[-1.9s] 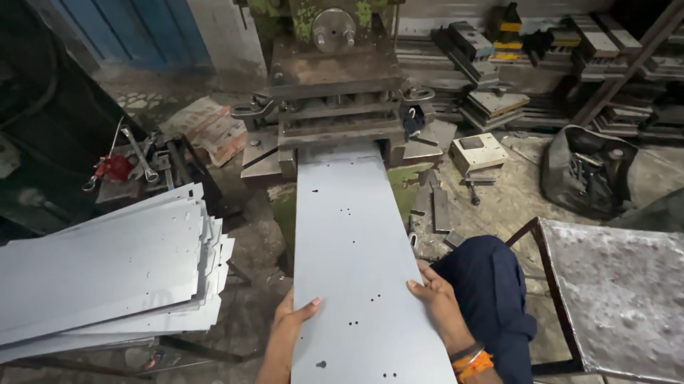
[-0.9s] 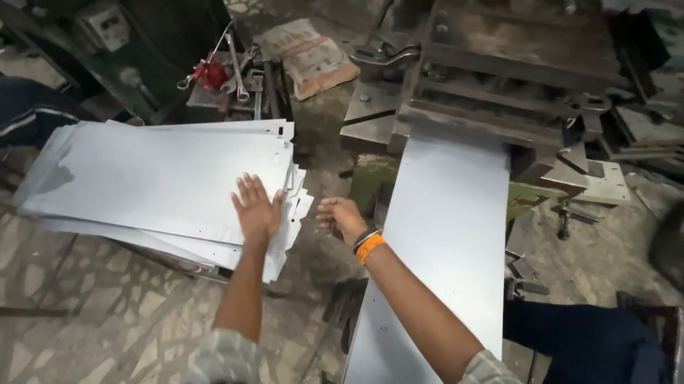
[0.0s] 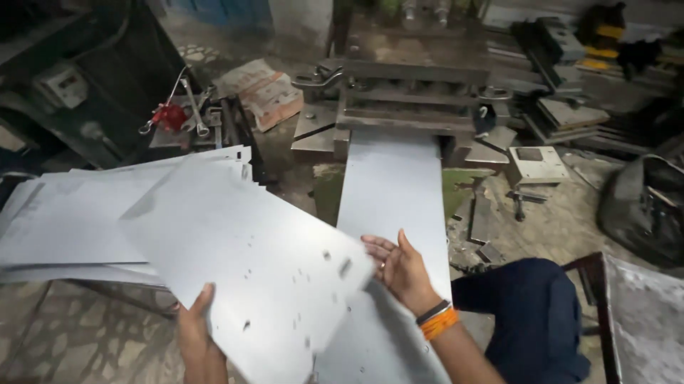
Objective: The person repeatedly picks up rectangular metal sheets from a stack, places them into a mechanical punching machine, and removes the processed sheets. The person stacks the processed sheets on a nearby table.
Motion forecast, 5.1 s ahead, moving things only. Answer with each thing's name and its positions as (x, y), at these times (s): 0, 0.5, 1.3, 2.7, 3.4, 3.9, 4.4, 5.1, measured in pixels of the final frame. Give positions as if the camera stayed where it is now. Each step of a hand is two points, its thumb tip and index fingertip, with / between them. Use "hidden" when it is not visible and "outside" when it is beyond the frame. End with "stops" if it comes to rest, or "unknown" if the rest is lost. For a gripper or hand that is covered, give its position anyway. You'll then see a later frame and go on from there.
gray perforated metal sheet with stained corner: (251, 261) (396, 262) (457, 205) (438, 163) (438, 162) (433, 171) (442, 244) (441, 252)
left hand: (213, 287)/(200, 273) (337, 290)/(339, 279) (388, 200)/(387, 191) (384, 152)/(383, 148) (383, 150)/(382, 148) (381, 150)/(380, 148) (369, 264)/(361, 245) (375, 255)/(360, 233)
right hand: (402, 228)/(364, 242) (436, 265)/(427, 242) (477, 212)/(476, 198) (460, 160)/(459, 153) (459, 159)/(459, 151) (458, 160)/(457, 152) (472, 277)/(474, 254) (458, 268)/(474, 242)

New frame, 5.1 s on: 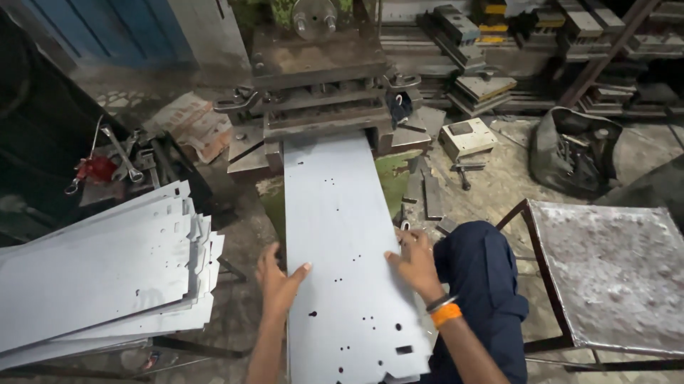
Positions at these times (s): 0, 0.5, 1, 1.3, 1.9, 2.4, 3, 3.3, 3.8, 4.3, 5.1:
stack of gray metal sheets: hidden (345, 246) (344, 239) (343, 231) (384, 253) (491, 283) (612, 305) (632, 301) (634, 309) (606, 270) (606, 270)
gray perforated metal sheet: (85, 272) (85, 272) (85, 272) (85, 272) (85, 272) (85, 272) (85, 272) (85, 272) (85, 272) (85, 272) (22, 319)
left hand: (307, 264)/(290, 246) (290, 213)/(294, 214) (308, 211)/(304, 211) (304, 210)/(305, 217) (339, 233)/(346, 235) (457, 279)/(458, 292) (580, 282)/(548, 284) (553, 289)/(530, 278) (546, 291)/(544, 288) (452, 252)/(453, 251) (124, 269)/(98, 264)
right hand: (388, 256)/(398, 228) (385, 192)/(386, 196) (367, 190)/(373, 193) (365, 188)/(366, 193) (394, 199)/(405, 204) (522, 241)/(531, 257) (658, 275)/outside (655, 277)/(683, 267) (652, 277)/outside (473, 236)/(485, 217) (218, 269)/(219, 268)

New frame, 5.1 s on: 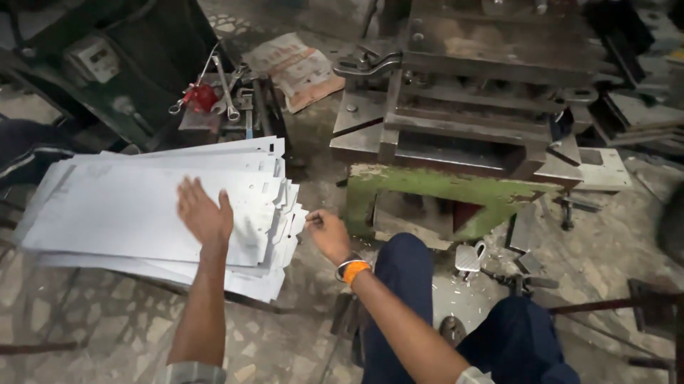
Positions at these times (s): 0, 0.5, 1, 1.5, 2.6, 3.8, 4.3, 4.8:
gray perforated metal sheet: (150, 213) (212, 201) (326, 256) (507, 302) (499, 164) (492, 161) (488, 160) (483, 162)
left hand: (228, 194)/(208, 182) (255, 228)/(218, 231) (264, 261)/(246, 236) (353, 272)/(348, 244) (419, 147)/(416, 144) (420, 144)/(417, 142) (417, 143)/(413, 143) (420, 138)/(416, 137)
right hand: (308, 223)/(308, 221) (315, 216)/(313, 211) (447, 263)/(427, 250) (480, 262)/(463, 245) (511, 153)/(506, 147) (509, 154)/(504, 150) (507, 151)/(502, 149) (504, 146)/(505, 139)

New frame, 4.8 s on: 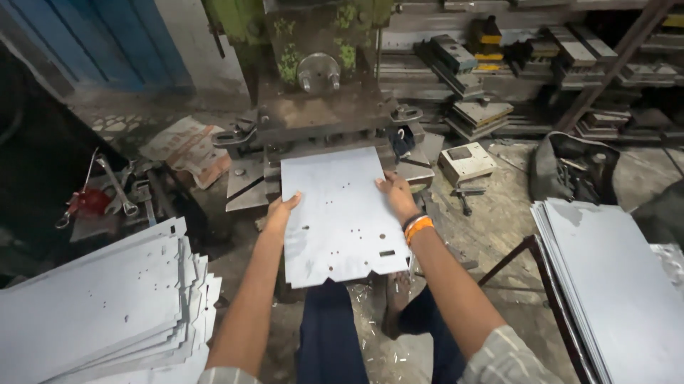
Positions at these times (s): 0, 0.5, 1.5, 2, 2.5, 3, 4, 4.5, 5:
gray perforated metal sheet: (342, 211) (351, 294) (343, 290) (359, 347) stops
gray perforated metal sheet: (85, 304) (85, 304) (85, 304) (85, 304) (83, 334) (164, 350) (365, 290) (354, 215) (356, 220)
left hand: (300, 195)/(300, 192) (304, 331)/(307, 317) (306, 293)/(308, 286) (145, 266)/(115, 259) (169, 323)/(141, 324) (142, 379)/(146, 361) (323, 289)/(318, 275) (312, 203)/(308, 196) (315, 205)/(311, 198)
right hand: (376, 180)/(377, 172) (397, 308)/(394, 286) (381, 276)/(379, 268) (251, 276)/(252, 252) (217, 298)/(224, 295) (334, 257)/(304, 280) (417, 264)/(408, 247) (384, 187)/(379, 179) (387, 190)/(385, 179)

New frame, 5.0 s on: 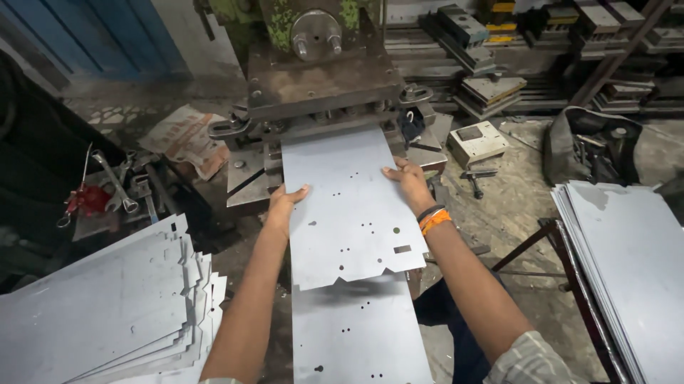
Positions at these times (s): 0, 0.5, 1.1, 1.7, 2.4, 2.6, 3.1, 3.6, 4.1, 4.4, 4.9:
gray perforated metal sheet: (348, 203) (346, 202) (344, 205) (354, 323) (308, 293) stops
gray perforated metal sheet: (91, 309) (91, 309) (91, 309) (91, 309) (91, 309) (91, 309) (93, 322) (200, 332) (337, 289) (356, 263) (339, 197)
left hand: (309, 188)/(305, 180) (308, 188)/(305, 180) (307, 189)/(304, 180) (315, 318)/(310, 303) (177, 250)/(163, 238) (131, 248)/(98, 242) (161, 323)/(121, 344) (167, 377)/(161, 364) (301, 322)/(300, 300) (305, 268)/(311, 260) (297, 181)/(298, 179)
right hand: (384, 170)/(382, 159) (382, 170)/(380, 162) (381, 171)/(383, 159) (402, 277)/(402, 256) (281, 254)/(279, 241) (235, 277)/(236, 264) (217, 293)/(224, 290) (343, 259)/(316, 283) (396, 283)/(391, 261) (409, 239)/(407, 221) (371, 162)/(370, 151)

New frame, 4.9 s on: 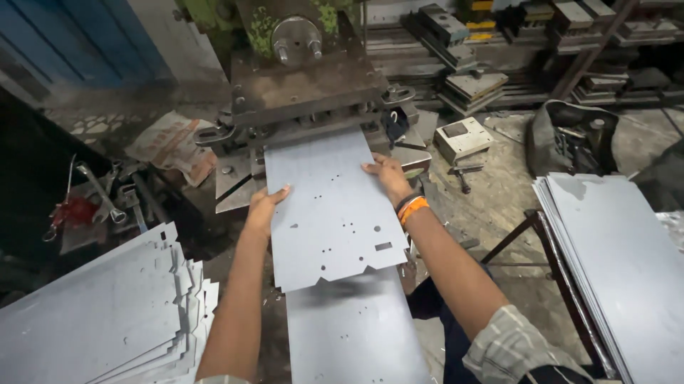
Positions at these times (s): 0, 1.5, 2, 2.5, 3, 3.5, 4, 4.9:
gray perforated metal sheet: (331, 203) (327, 201) (324, 222) (348, 337) (360, 355) (343, 308) (319, 305) (303, 294)
gray perforated metal sheet: (85, 315) (85, 315) (85, 315) (85, 315) (85, 315) (85, 315) (85, 315) (82, 336)
left hand: (288, 188)/(289, 186) (293, 188)/(293, 184) (293, 207)/(291, 198) (303, 339)/(297, 316) (307, 356)/(297, 331) (303, 293)/(287, 273) (293, 301)/(282, 285) (127, 357)/(132, 354)
right hand: (363, 165)/(362, 155) (366, 165)/(364, 162) (371, 188)/(374, 177) (398, 301)/(398, 271) (402, 317)/(400, 287) (381, 260)/(384, 241) (363, 276)/(386, 247) (191, 308)/(200, 301)

